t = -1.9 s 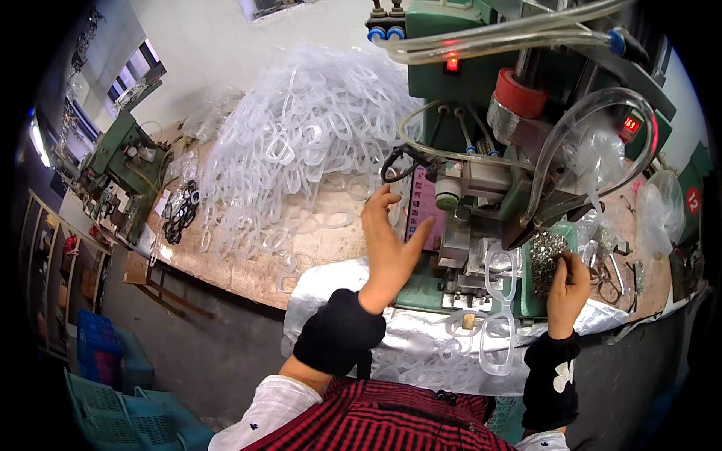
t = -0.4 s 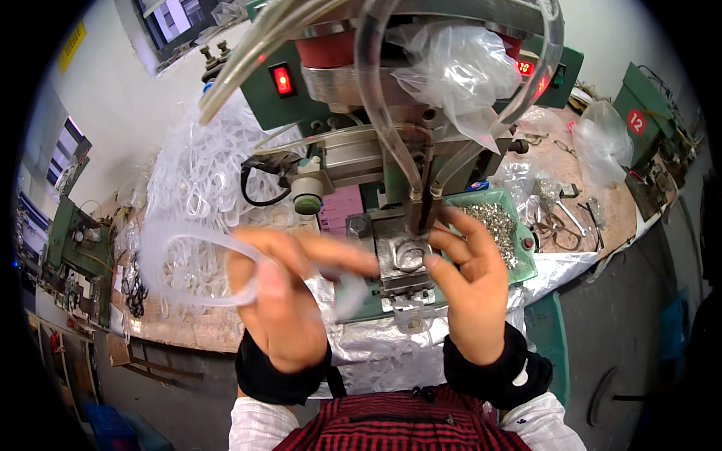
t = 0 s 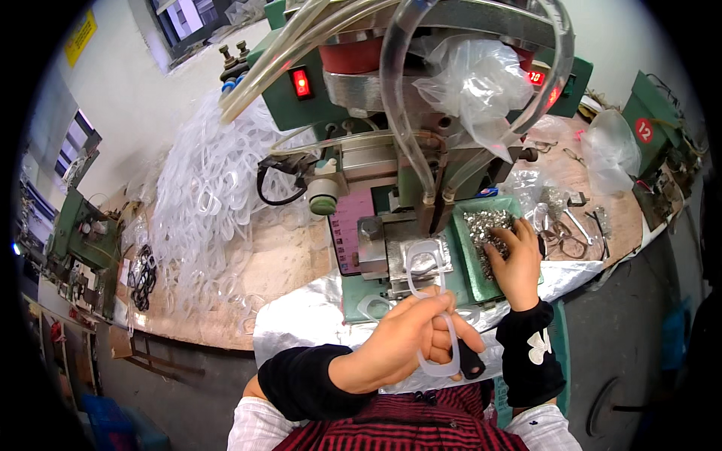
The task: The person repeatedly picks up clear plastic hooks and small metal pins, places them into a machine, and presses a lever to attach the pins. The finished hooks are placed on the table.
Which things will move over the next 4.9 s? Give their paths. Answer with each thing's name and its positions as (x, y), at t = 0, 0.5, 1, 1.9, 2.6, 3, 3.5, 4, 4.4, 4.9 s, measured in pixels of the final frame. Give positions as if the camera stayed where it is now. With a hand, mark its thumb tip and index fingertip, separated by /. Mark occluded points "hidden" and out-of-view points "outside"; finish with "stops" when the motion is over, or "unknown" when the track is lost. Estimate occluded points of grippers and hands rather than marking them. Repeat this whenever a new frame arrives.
clear plastic eyeglass frame: hidden hidden hidden (297, 224) (262, 264) (430, 309) stops
clear plastic eyeglass frame: hidden hidden hidden hidden hidden hidden hidden hidden (258, 233) (278, 258)
left hand: (445, 290)/(453, 313) (356, 293)/(332, 271) (345, 223)/(331, 206) (300, 232)/(305, 221) (239, 249)/(283, 241) (442, 281)/(455, 300) (387, 306)/(395, 306) (342, 207)/(325, 196) (277, 236)/(267, 236) (270, 247)/(266, 234)
right hand: (496, 248)/(502, 234) (524, 249)/(526, 247) (502, 230)/(502, 222) (441, 242)/(463, 204) (508, 280)/(520, 266) (509, 238)/(514, 236) (509, 249)/(512, 244) (498, 256)/(501, 249) (500, 274)/(504, 266) (436, 243)/(459, 206)

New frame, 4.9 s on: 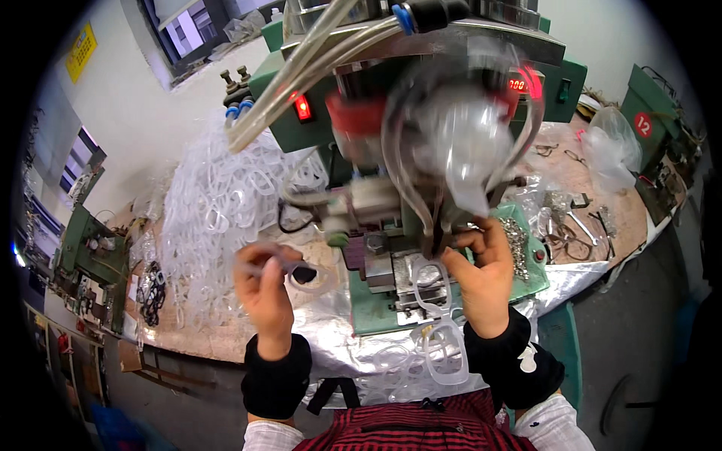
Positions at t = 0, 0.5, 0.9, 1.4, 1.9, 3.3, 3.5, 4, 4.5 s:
clear plastic eyeglass frame: (287, 272) (431, 313) (451, 312) (453, 314) (453, 314) hidden hidden hidden hidden
clear plastic eyeglass frame: hidden hidden hidden hidden (299, 273) (438, 315) (455, 307) stops
left hand: (279, 261)/(275, 249) (419, 327)/(442, 315) (432, 332)/(457, 314) (300, 256)/(297, 247) (307, 274)/(298, 268) (449, 296)/(456, 311) (456, 293)/(461, 308) (225, 306)/(222, 299) (264, 272)/(259, 271)
right hand: (441, 253)/(462, 216) (476, 266)/(478, 241) (497, 255)/(500, 248) (510, 243)/(509, 236) (526, 276)/(528, 270) (509, 245)/(513, 240) (499, 248)/(502, 240) (499, 239)/(500, 233) (531, 271)/(532, 265)

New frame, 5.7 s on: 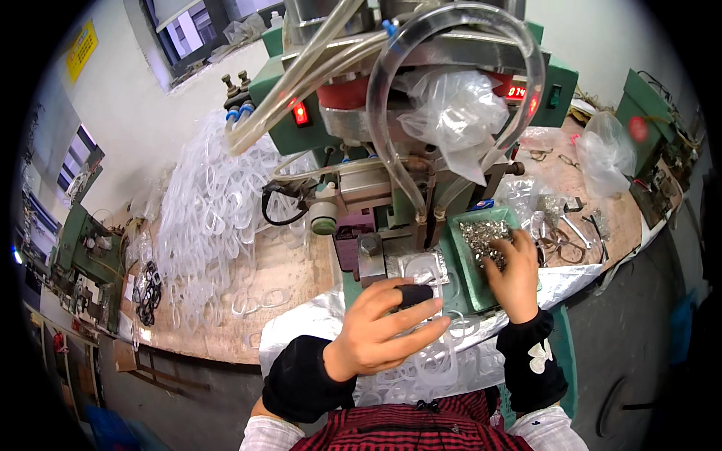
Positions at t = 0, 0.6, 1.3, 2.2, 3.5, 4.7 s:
clear plastic eyeglass frame: hidden hidden (256, 269) (319, 283) (431, 317) (431, 317)
left hand: (423, 333)/(442, 320) (278, 329)/(281, 323) (271, 271)/(268, 275) (341, 282)/(341, 266) (237, 331)/(234, 325) (392, 325)/(406, 356)
right hand: (490, 259)/(495, 245) (497, 250)/(498, 239) (512, 274)/(513, 265) (436, 276)/(449, 230) (498, 237)/(499, 229) (437, 273)/(448, 228)

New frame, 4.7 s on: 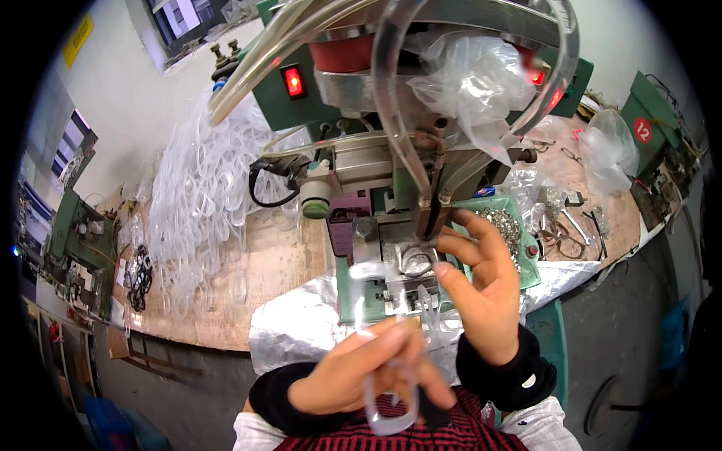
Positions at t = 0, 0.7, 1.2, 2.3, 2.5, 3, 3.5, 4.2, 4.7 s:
clear plastic eyeglass frame: (381, 344) (428, 310) (430, 312) (430, 312) (430, 312) hidden hidden hidden hidden
clear plastic eyeglass frame: hidden hidden hidden (279, 250) (270, 250) (410, 322) (447, 303) (439, 304) (439, 304)
clear plastic eyeglass frame: hidden hidden hidden hidden hidden hidden hidden (176, 273) (252, 239)
left hand: (390, 321)/(403, 355) (428, 322)/(444, 314) (343, 309)/(344, 299) (290, 256)/(288, 256) (263, 249)/(271, 242) (405, 324)/(425, 311) (429, 326)/(445, 311) (183, 289)/(184, 273) (256, 242)/(254, 233)
right hand: (439, 265)/(453, 217) (502, 238)/(506, 235) (517, 249)/(518, 242) (443, 247)/(462, 216) (440, 245)/(463, 209) (459, 252)/(457, 228) (499, 242)/(505, 237) (499, 241)/(500, 232) (459, 237)/(472, 212)

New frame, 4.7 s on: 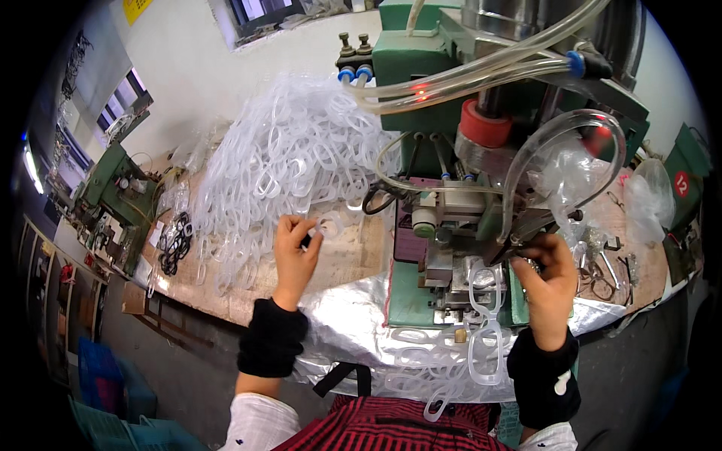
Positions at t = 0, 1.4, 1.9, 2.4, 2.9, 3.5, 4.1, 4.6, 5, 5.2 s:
clear plastic eyeglass frame: (314, 229) (489, 321) (486, 323) (486, 323) (486, 323) hidden hidden hidden hidden hidden
clear plastic eyeglass frame: hidden hidden hidden (275, 253) (348, 262) (451, 308) (490, 321) stops
clear plastic eyeglass frame: hidden hidden hidden hidden hidden hidden hidden hidden (359, 200) (341, 216)
left hand: (317, 233)/(317, 224) (500, 304)/(502, 322) (259, 248)/(257, 244) (291, 246)/(290, 250) (338, 244)/(356, 252) (454, 286)/(462, 306) (507, 304)/(504, 324) (344, 223)/(345, 208) (370, 219)/(374, 208) (342, 219)/(345, 222)
right hand: (518, 261)/(532, 240) (555, 266)/(558, 263) (559, 265)/(562, 254) (561, 303)/(565, 296) (504, 264)/(527, 236) (509, 292)/(522, 254) (527, 275)/(533, 269) (543, 281)/(544, 271) (558, 301)/(563, 294) (548, 301)/(551, 294)

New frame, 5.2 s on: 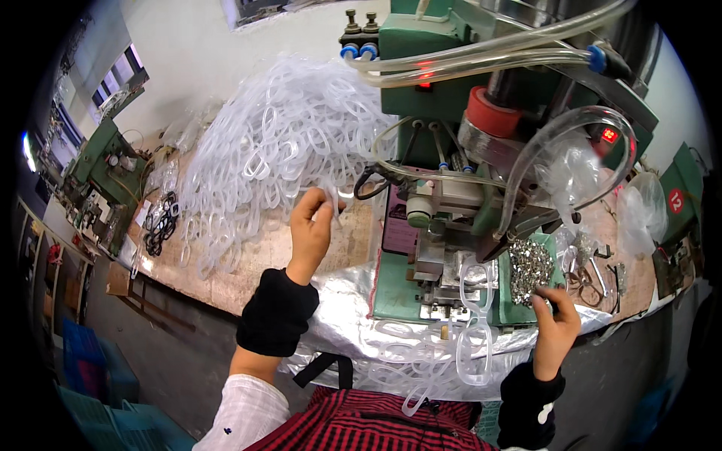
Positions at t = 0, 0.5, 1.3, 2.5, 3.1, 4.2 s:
clear plastic eyeglass frame: (329, 201) (325, 231) (478, 309) (475, 320) (475, 320) hidden
clear plastic eyeglass frame: hidden hidden hidden (329, 203) (273, 194) (474, 322)
left hand: (329, 204)/(332, 207) (317, 229)/(318, 215) (465, 328)/(487, 319) (326, 213)/(325, 204) (285, 183)/(303, 186) (321, 282)/(315, 273)
right hand: (537, 301)/(541, 293) (488, 261)/(512, 227) (530, 275)/(536, 272) (531, 294)/(535, 285) (486, 260)/(507, 226) (556, 286)/(557, 275)

